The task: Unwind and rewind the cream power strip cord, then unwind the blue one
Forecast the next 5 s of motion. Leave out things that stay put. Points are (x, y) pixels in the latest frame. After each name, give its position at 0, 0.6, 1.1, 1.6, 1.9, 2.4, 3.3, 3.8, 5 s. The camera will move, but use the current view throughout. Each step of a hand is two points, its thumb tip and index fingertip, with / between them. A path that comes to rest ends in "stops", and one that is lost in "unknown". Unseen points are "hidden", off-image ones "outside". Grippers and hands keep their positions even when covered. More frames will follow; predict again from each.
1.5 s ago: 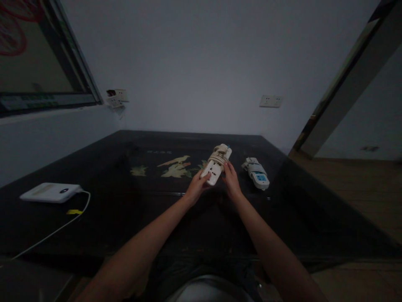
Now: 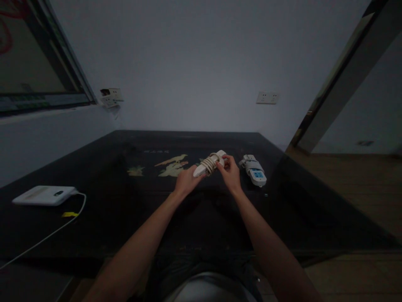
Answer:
cream power strip with cord: (210, 164) (210, 164) (210, 164) (210, 166) (210, 166) (211, 169) (210, 161) (197, 157) (207, 158)
left hand: (204, 175)/(199, 175) (204, 176)/(199, 174) (205, 176)/(199, 173) (204, 176)/(199, 173) (204, 177)/(199, 175) (204, 178)/(199, 175) (204, 172)/(199, 171) (194, 166)/(191, 165) (201, 167)/(198, 168)
right hand: (217, 163)/(221, 158) (220, 163)/(221, 158) (220, 163)/(221, 157) (219, 164)/(220, 158) (219, 164)/(221, 158) (224, 161)/(224, 158) (214, 174)/(213, 178) (204, 173)/(202, 173) unknown

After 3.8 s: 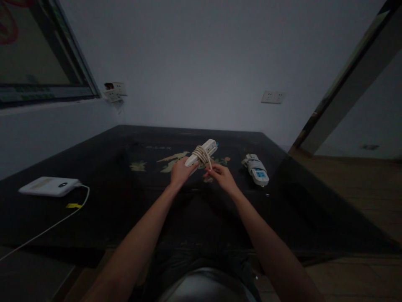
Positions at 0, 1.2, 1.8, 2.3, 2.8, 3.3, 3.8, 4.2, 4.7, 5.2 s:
cream power strip with cord: (201, 154) (211, 156) (210, 165) (221, 175) (211, 153) (192, 149) (218, 180) (220, 175) (194, 148) (206, 157)
left hand: (197, 164)/(194, 163) (205, 164)/(201, 165) (204, 171)/(200, 171) (209, 181)/(207, 179) (202, 163)/(200, 161) (190, 156)/(186, 158) (206, 184)/(204, 183) (206, 181)/(207, 178) (193, 155)/(190, 157) (201, 164)/(198, 165)

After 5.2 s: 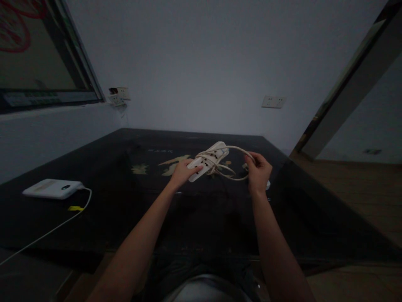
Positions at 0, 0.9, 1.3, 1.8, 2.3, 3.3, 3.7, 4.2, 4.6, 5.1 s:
cream power strip with cord: (207, 161) (214, 160) (192, 147) (211, 167) (214, 163) (180, 147) (180, 146) (183, 147) stops
left hand: (202, 168)/(199, 168) (205, 170)/(204, 168) (192, 155)/(190, 157) (205, 173)/(204, 174) (201, 174)/(207, 170) (181, 152)/(183, 153) (181, 153)/(182, 152) (183, 153)/(184, 153) stops
right hand: (245, 156)/(245, 154) (203, 197)/(196, 189) (207, 185)/(203, 181) (250, 157)/(252, 153) (217, 176)/(211, 171) (211, 171)/(208, 171) unknown

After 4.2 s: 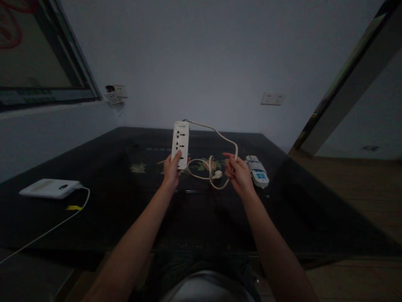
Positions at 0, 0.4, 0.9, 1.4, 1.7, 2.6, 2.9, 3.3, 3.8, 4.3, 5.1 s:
cream power strip with cord: (180, 145) (181, 146) (181, 146) (171, 157) (173, 169) (174, 172) (174, 169) (174, 169) (177, 168) (183, 173) (189, 176)
left hand: (181, 151)/(182, 151) (182, 152)/(182, 152) (183, 153)/(183, 153) (169, 160)/(170, 162) (171, 169)/(170, 173) (172, 172)/(170, 176) (170, 170)/(170, 174) (171, 170)/(171, 173) (172, 170)/(172, 173) (176, 176)/(178, 175) (182, 179)/(184, 177)
right hand: (229, 157)/(224, 155) (226, 158)/(223, 158) (219, 163)/(218, 162) unknown

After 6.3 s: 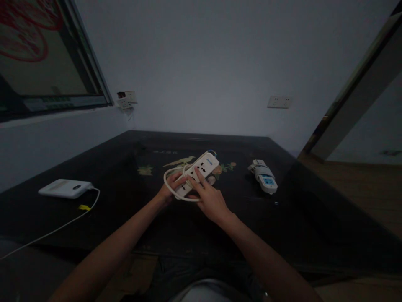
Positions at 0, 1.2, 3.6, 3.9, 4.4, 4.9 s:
cream power strip with cord: (196, 174) (176, 161) (128, 156) (111, 148) (151, 159) (173, 167)
left hand: (187, 178)/(190, 173) (170, 166)/(172, 164) (120, 173)/(136, 162) (111, 164)/(116, 157) (144, 169)/(149, 166) (163, 177)/(163, 171)
right hand: (192, 198)/(187, 178) (231, 171)/(230, 170) (254, 157)/(257, 159) (309, 166)/(311, 168) (351, 170)/(342, 158) (316, 148)/(303, 149)

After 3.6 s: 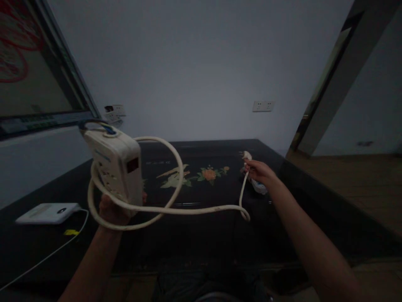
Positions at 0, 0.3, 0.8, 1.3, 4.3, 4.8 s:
cream power strip with cord: (118, 172) (99, 167) (142, 173) (164, 179) (171, 215) (121, 196)
left hand: (109, 191)/(127, 178) (100, 183)/(106, 175) (136, 183)/(141, 180) (156, 190)/(156, 184) unknown
right hand: (243, 161)/(246, 162) (293, 164)/(295, 166) (326, 165)/(317, 155) (290, 150)/(281, 151) (259, 183)/(256, 187) unknown

